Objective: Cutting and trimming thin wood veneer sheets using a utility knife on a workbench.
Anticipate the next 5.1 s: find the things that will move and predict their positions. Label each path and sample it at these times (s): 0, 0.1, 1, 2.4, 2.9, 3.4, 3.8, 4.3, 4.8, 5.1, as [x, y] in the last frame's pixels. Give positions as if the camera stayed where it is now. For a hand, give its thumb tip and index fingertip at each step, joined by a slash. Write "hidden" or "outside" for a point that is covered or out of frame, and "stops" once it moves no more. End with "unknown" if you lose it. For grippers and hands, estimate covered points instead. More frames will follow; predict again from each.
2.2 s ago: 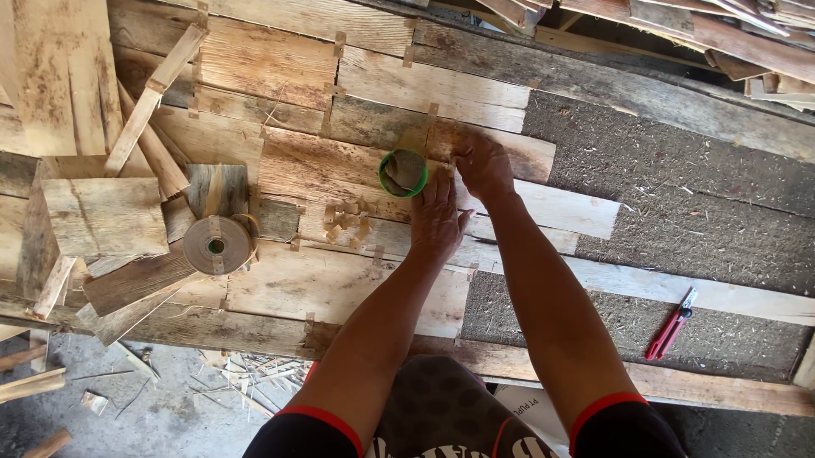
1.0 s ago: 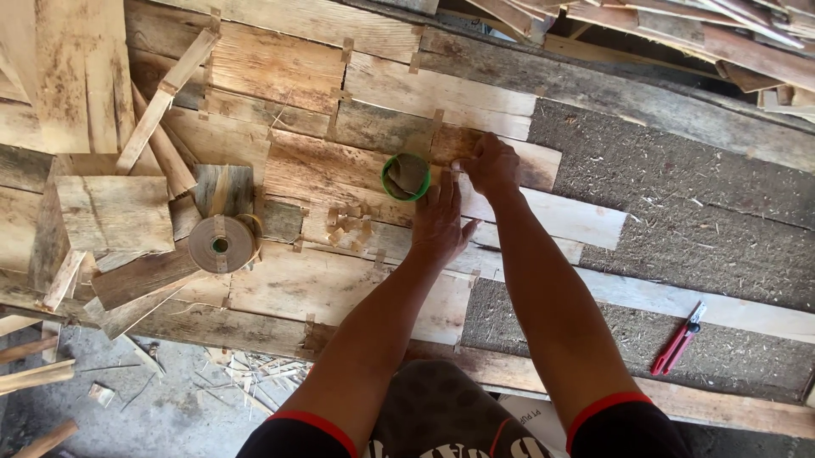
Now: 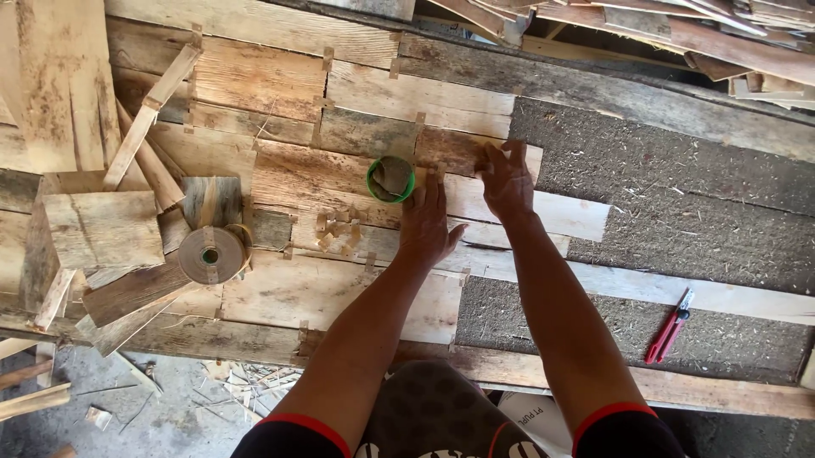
left hand: [467, 227]/[437, 175] [465, 227]/[437, 176] [446, 254]/[425, 205] [446, 255]/[423, 210] [441, 256]/[425, 208] [448, 254]/[435, 203] [454, 254]/[431, 202] [447, 255]/[433, 204] [444, 251]/[428, 208] [435, 249]/[425, 207]
right hand: [476, 173]/[486, 145] [477, 171]/[482, 145] [434, 172]/[474, 135] [431, 200]/[473, 142] [432, 208]/[469, 146] [438, 199]/[467, 145] [439, 198]/[465, 146] [445, 187]/[468, 145] [438, 195]/[470, 142] [448, 185]/[471, 140]

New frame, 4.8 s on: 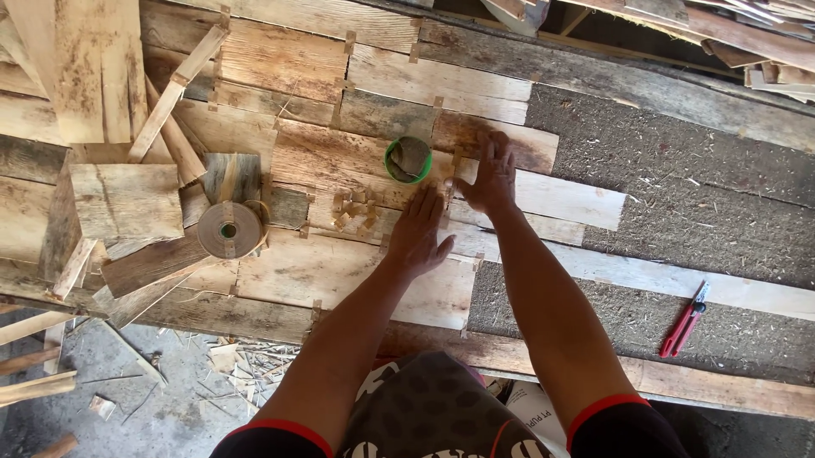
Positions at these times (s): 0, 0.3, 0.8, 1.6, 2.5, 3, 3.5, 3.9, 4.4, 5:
green cup with sponge: [407, 159] [407, 159] [404, 159] [447, 152] stops
left hand: [454, 237]/[439, 193] [445, 234]/[436, 193] [447, 239]/[438, 189] [441, 238]/[432, 188] [435, 234]/[432, 187] [433, 234]/[432, 190] [355, 255]/[355, 248] [395, 292]/[382, 282] [456, 235]/[430, 200] [455, 235]/[420, 198]
right hand: [449, 183]/[482, 130] [459, 174]/[483, 129] [397, 193]/[433, 117] [430, 172]/[473, 112] [443, 192]/[488, 127] [492, 255]/[537, 223] [511, 321]/[530, 301] [506, 316]/[521, 290] [502, 265]/[531, 227] [506, 263]/[531, 226]

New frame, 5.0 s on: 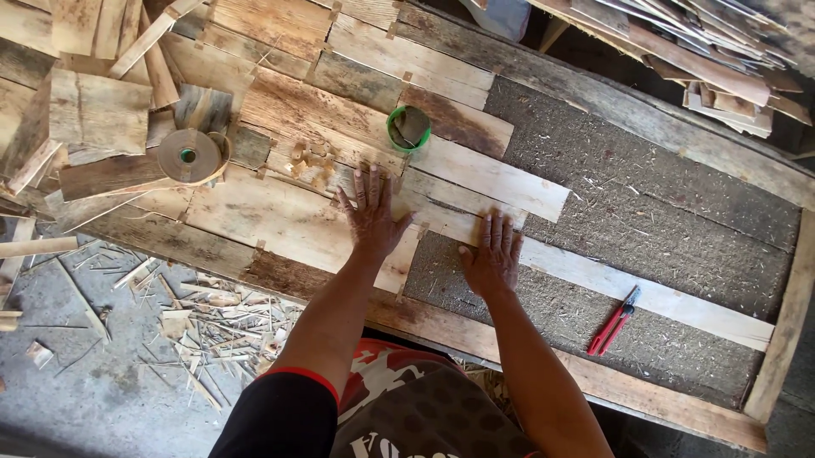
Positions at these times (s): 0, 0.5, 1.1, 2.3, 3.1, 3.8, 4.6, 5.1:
long pale speckled veneer sheet: [97, 18] [97, 18] [97, 18] [97, 18] [97, 18] outside outside [13, 59]
squarish grey-streaked veneer piece: [99, 112] [99, 112] [99, 112] [99, 112] [111, 107] [125, 141] stops
left hand: [415, 213]/[387, 173] [419, 216]/[395, 174] [393, 265]/[364, 227] [192, 176]/[152, 163] [126, 96]/[65, 65] [67, 32]/[65, 48] [49, 29]/[37, 28] [8, 191]/[3, 203]
right hand: [461, 247]/[489, 214] [464, 246]/[492, 215] [464, 248]/[493, 217] [469, 329]/[493, 306] [452, 305]/[481, 295] [447, 306]/[480, 299] [437, 306]/[470, 299] [522, 317]/[547, 311]

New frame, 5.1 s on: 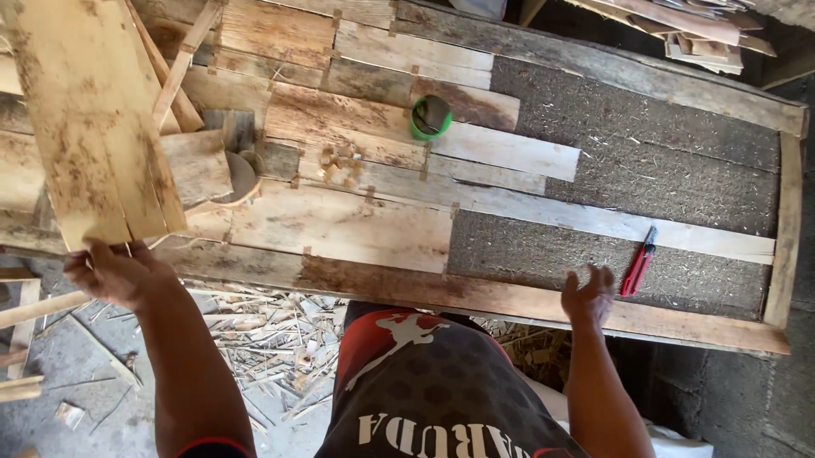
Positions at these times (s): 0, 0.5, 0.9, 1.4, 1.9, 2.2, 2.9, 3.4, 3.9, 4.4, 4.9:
long pale speckled veneer sheet: [92, 114] [377, 233] [505, 250] [558, 235] [573, 241] [572, 240] [616, 228] [598, 177] [592, 149] [590, 121] [589, 94]
red utility knife: [639, 262] [639, 262] [627, 269] [636, 282] [611, 279] [614, 277] [674, 239] [709, 221] [674, 218] [662, 178] [668, 138]
left hand: [91, 243]/[86, 255] [298, 317]/[280, 317] [411, 299]/[402, 293] [483, 283]/[474, 277] [514, 300]/[508, 287] [520, 306]/[518, 298] [576, 230]/[572, 225] [558, 196]/[559, 199] [550, 173]/[548, 175] [554, 148]/[553, 150] [514, 121]/[514, 112]
right hand: [571, 274]/[591, 264] [621, 270]/[632, 264] [620, 273]/[635, 273] [625, 282]/[627, 282] [587, 280]/[592, 268] [591, 283]/[594, 270] [659, 252]/[656, 242] [693, 224]/[692, 217] [653, 212]/[650, 205] [646, 170]/[648, 174] [654, 130]/[658, 133]

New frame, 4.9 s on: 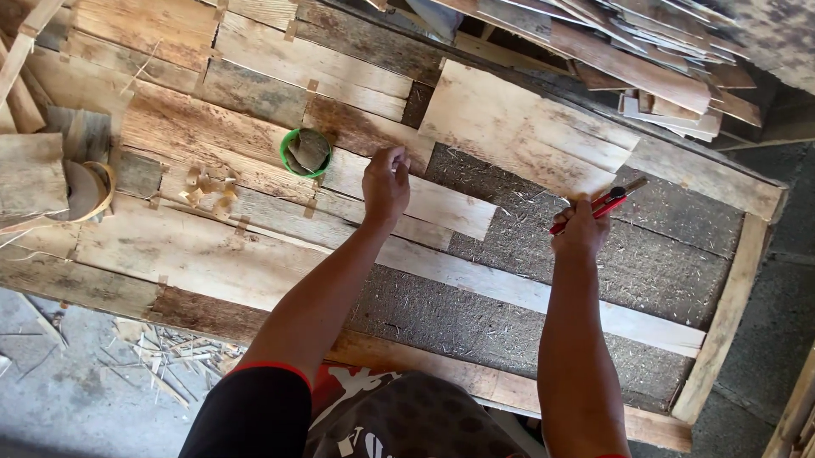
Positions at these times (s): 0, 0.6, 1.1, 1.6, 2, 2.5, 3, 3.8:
long pale speckled veneer sheet: [526, 131] [516, 117] [508, 114] [503, 115] [499, 118] stops
red utility knife: [597, 207] [592, 184] [585, 183] [580, 184] [601, 183] [456, 113] [447, 98] [447, 97]
left hand: [405, 161]/[406, 151] [424, 157]/[406, 124] [428, 160]/[414, 122] [429, 160]/[413, 123] [427, 162]/[412, 127] [415, 157]/[416, 136] [415, 150]/[417, 129] [414, 154]/[415, 126]
right hand: [584, 194]/[588, 198] [577, 175]/[581, 179] [570, 173]/[577, 175] [564, 174]/[571, 177] [597, 180]/[601, 187] [465, 119]/[459, 111] [460, 105]/[454, 98] [468, 106]/[455, 98]

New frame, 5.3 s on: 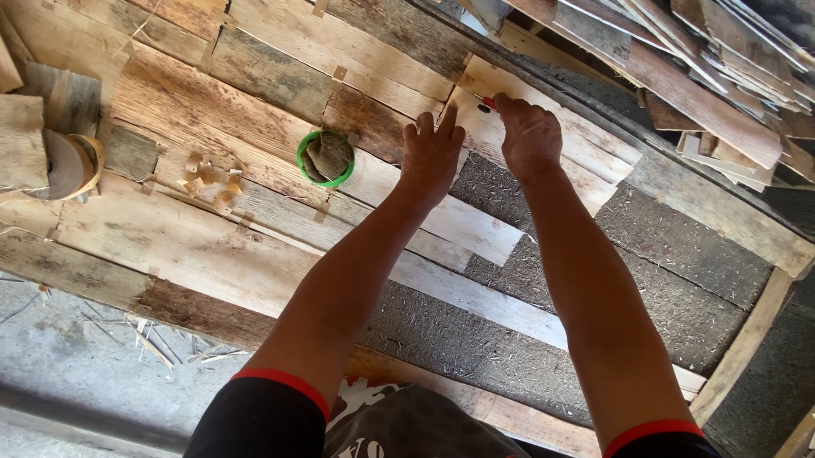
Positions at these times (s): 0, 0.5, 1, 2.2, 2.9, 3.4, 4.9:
long pale speckled veneer sheet: [541, 135] [539, 137] [540, 144] [547, 297] [540, 291] [539, 290] [537, 284]
red utility knife: [492, 103] [486, 102] [520, 115] [594, 253] [584, 255] [580, 251] [574, 240]
left hand: [444, 163]/[450, 132] [446, 158]/[450, 132] [497, 168]/[466, 141] [492, 358]/[521, 323] [478, 341]/[509, 325] [477, 346]/[508, 326] [481, 342]/[516, 328]
right hand: [517, 121]/[502, 106] [504, 122]/[497, 107] [542, 135]/[532, 118] [588, 274]/[606, 249] [579, 272]/[594, 245] [568, 267]/[589, 245] [565, 263]/[592, 232]

